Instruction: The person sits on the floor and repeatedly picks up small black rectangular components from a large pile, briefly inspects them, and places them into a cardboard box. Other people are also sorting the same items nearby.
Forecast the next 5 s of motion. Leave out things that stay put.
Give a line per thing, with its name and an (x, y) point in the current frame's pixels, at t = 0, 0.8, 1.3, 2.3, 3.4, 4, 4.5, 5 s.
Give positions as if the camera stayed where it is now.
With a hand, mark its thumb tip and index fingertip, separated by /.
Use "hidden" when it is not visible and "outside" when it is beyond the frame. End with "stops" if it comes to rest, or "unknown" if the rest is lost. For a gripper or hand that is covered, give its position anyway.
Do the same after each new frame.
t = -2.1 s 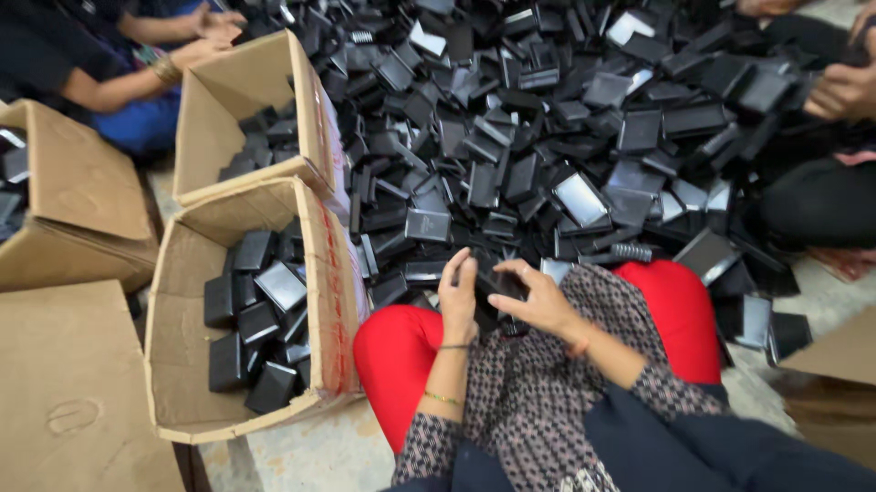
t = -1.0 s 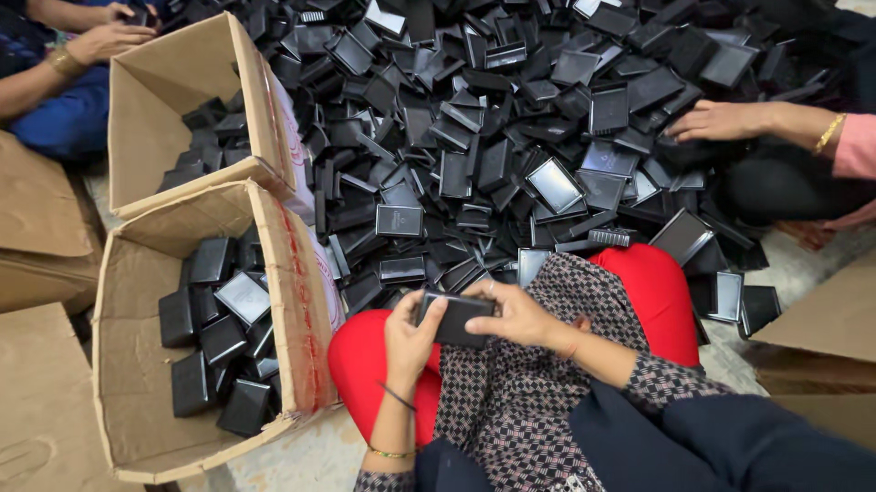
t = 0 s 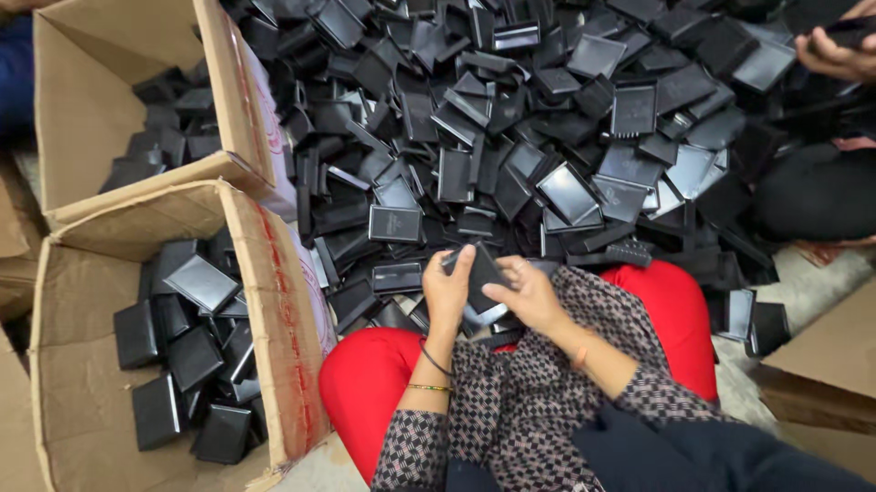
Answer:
black plastic case: (479, 277) (201, 344) (201, 344) (201, 344) hidden hidden hidden hidden
black plastic case: hidden (517, 232) (410, 284) (444, 287) (201, 349) stops
black plastic case: hidden hidden hidden hidden (445, 260) (408, 276) (427, 278) (435, 270)
left hand: (465, 252)/(456, 254) (470, 266)/(428, 242) (379, 261)/(376, 259) (387, 263)/(431, 248) (435, 270)/(372, 258) (376, 263)/(372, 251) (375, 266)/(412, 247) (382, 262)/(414, 243)
right hand: (489, 287)/(491, 261) (540, 240)/(539, 240) (488, 309)/(486, 306) (452, 319)/(449, 285) (465, 297)/(464, 288) (449, 307)/(452, 293) (440, 297)/(442, 266) (438, 306)/(434, 275)

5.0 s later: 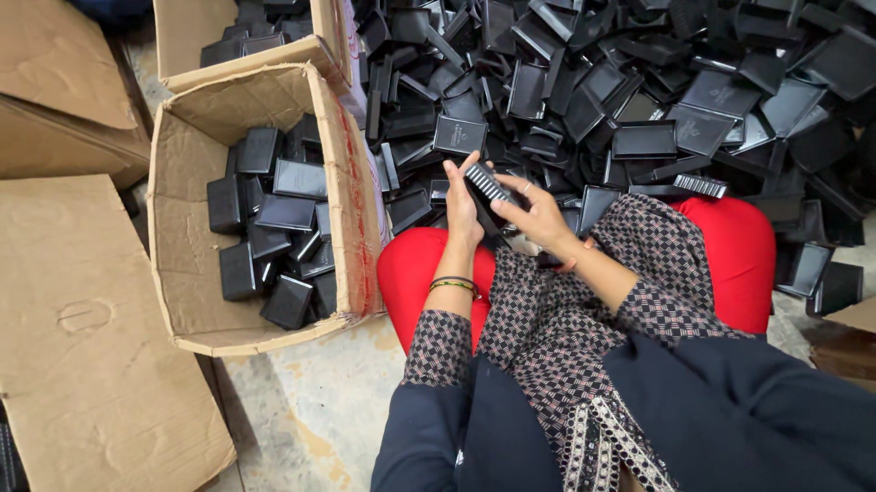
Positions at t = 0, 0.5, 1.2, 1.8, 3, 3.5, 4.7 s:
black plastic case: (490, 194) (483, 199) (281, 215) stops
left hand: (446, 164)/(477, 153) (428, 170)/(469, 172) (384, 150)/(340, 157) (504, 154)/(475, 152) (504, 147)/(509, 152) (447, 149)/(487, 146) (471, 154)/(453, 170)
right hand: (495, 210)/(495, 182) (492, 234)/(497, 196) (519, 221)/(515, 217) (524, 179)/(518, 176) (508, 185)/(521, 144) (497, 210)/(500, 176) (522, 197)/(515, 178)

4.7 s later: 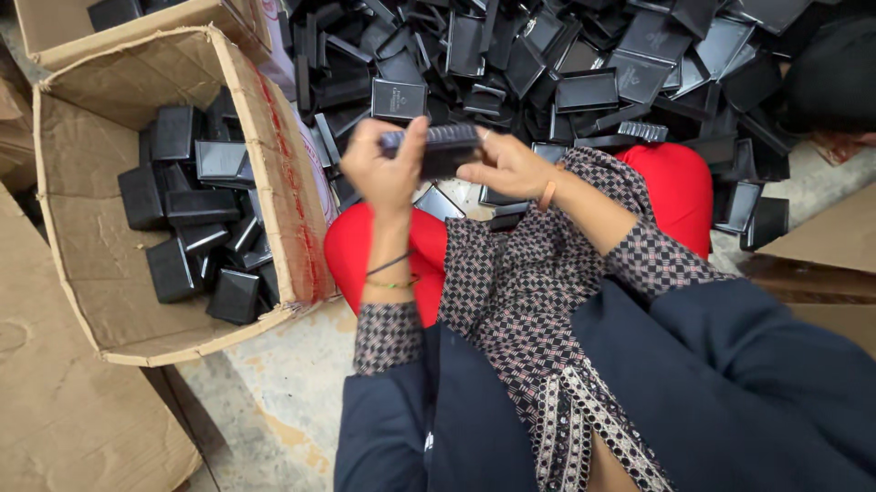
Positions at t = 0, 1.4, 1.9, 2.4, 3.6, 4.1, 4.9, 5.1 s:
black plastic case: (435, 148) (221, 162) stops
black plastic case: hidden (423, 153) (455, 174) (452, 138) (221, 150) (174, 130) stops
left hand: (407, 122)/(391, 141) (393, 123)/(375, 115) (435, 115)/(442, 130) (409, 112)/(438, 109) (224, 148)/(187, 151) (433, 124)/(408, 104) (420, 119)/(435, 129) (390, 121)/(429, 124)
right hand: (467, 164)/(458, 144) (505, 235)/(503, 212) (485, 118)/(476, 94) (456, 152)/(463, 106) (484, 186)/(489, 179) (457, 167)/(456, 159) (446, 162)/(461, 114) (450, 154)/(456, 123)

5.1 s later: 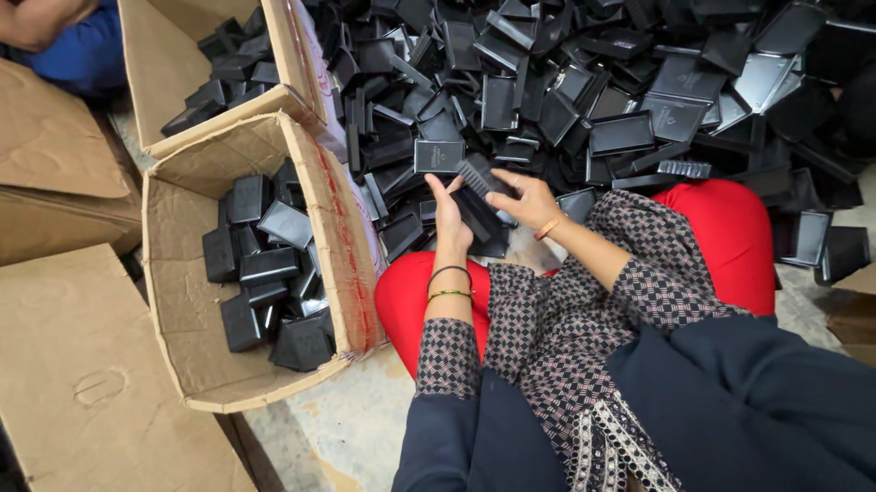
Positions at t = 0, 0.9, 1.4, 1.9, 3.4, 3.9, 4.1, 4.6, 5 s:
black plastic case: (479, 202) (473, 209) (249, 212) (249, 199) stops
black plastic case: hidden hidden hidden (514, 181) (410, 208) (455, 208) (459, 191) (448, 200) (451, 197)
left hand: (431, 175)/(467, 174) (421, 183)/(457, 185) (268, 208)/(238, 233) (471, 169)/(437, 173) (363, 193)/(368, 190) (428, 168)/(440, 169) (436, 172)/(435, 181) (389, 174)/(423, 161) (391, 178)/(431, 168)
right hand: (488, 201)/(492, 172) (488, 232)/(491, 202) (502, 227)/(496, 220) (524, 211)/(522, 206) (481, 262)/(472, 255) (479, 164)/(486, 142) (463, 196)/(460, 151) (444, 209)/(446, 186) (450, 232)/(443, 186)

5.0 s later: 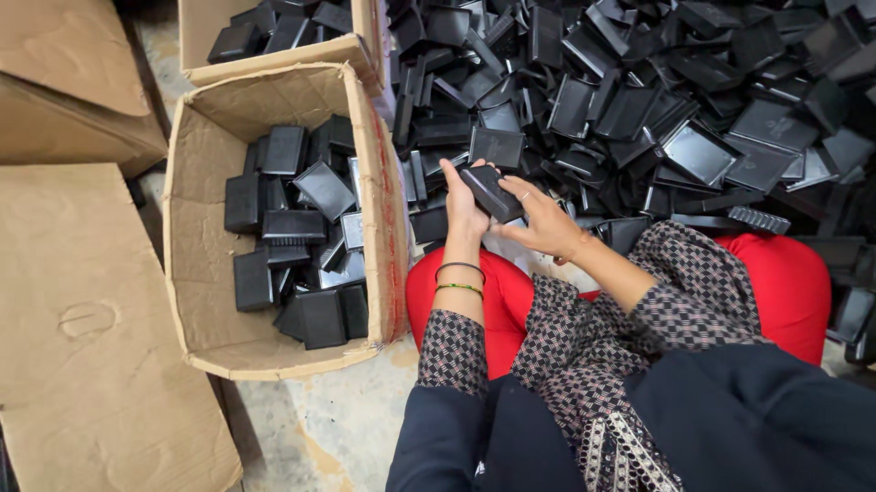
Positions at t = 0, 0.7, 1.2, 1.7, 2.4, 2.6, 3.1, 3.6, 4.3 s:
black plastic case: (491, 193) (495, 189) (485, 208) (492, 191) (491, 173) (330, 81) (255, 148) stops
left hand: (441, 161)/(484, 159) (449, 155)/(488, 151) (437, 168)/(485, 174) (442, 156)/(475, 176) (443, 176)/(451, 167) (405, 208)/(409, 191) (417, 185)/(416, 178) (437, 185)/(440, 184) (451, 150)/(439, 175)
right hand: (496, 232)/(502, 183) (502, 209)/(504, 181) (495, 247)/(501, 197) (508, 224)/(518, 190) (509, 188)/(517, 162) (386, 129)/(392, 68) (457, 272)/(435, 253) (484, 257)/(453, 241) (523, 231)/(501, 184)

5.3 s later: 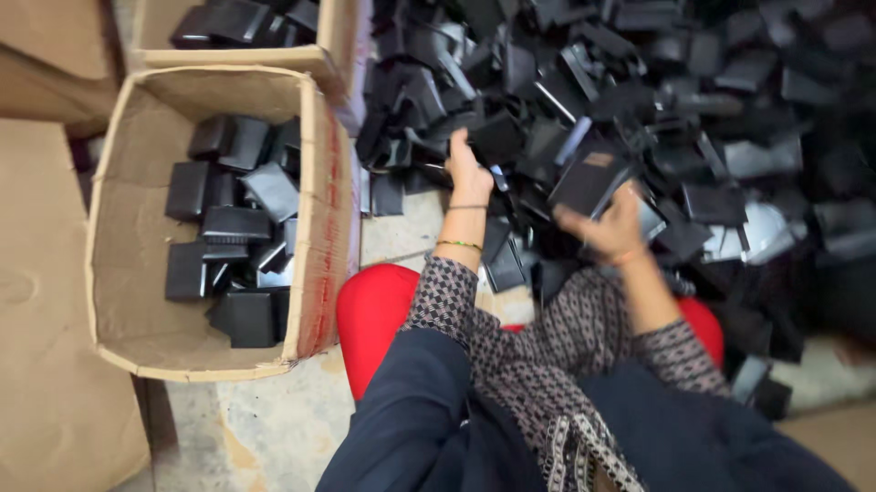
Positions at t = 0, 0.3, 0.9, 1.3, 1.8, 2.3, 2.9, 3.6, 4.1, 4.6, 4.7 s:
black plastic case: hidden hidden hidden hidden hidden hidden hidden hidden hidden (395, 187) (354, 193)
left hand: (460, 121)/(465, 124) (485, 70)/(497, 74) (493, 73)/(520, 66) (523, 74)/(512, 56) (489, 89)/(497, 88) (501, 96)/(505, 89) (497, 98)/(503, 97) (435, 175)/(435, 163) (413, 171)/(408, 158) (362, 143)/(356, 127) (321, 158)/(318, 140)
right hand: (559, 212)/(587, 168) (616, 188)/(650, 141) (510, 299)/(449, 256) (482, 279)/(486, 241) (502, 277)/(505, 269) (498, 280)/(498, 275) (511, 265)/(504, 242) (477, 234)/(478, 229) (455, 271)/(462, 269) (427, 210)/(427, 191) (408, 235)/(394, 217)

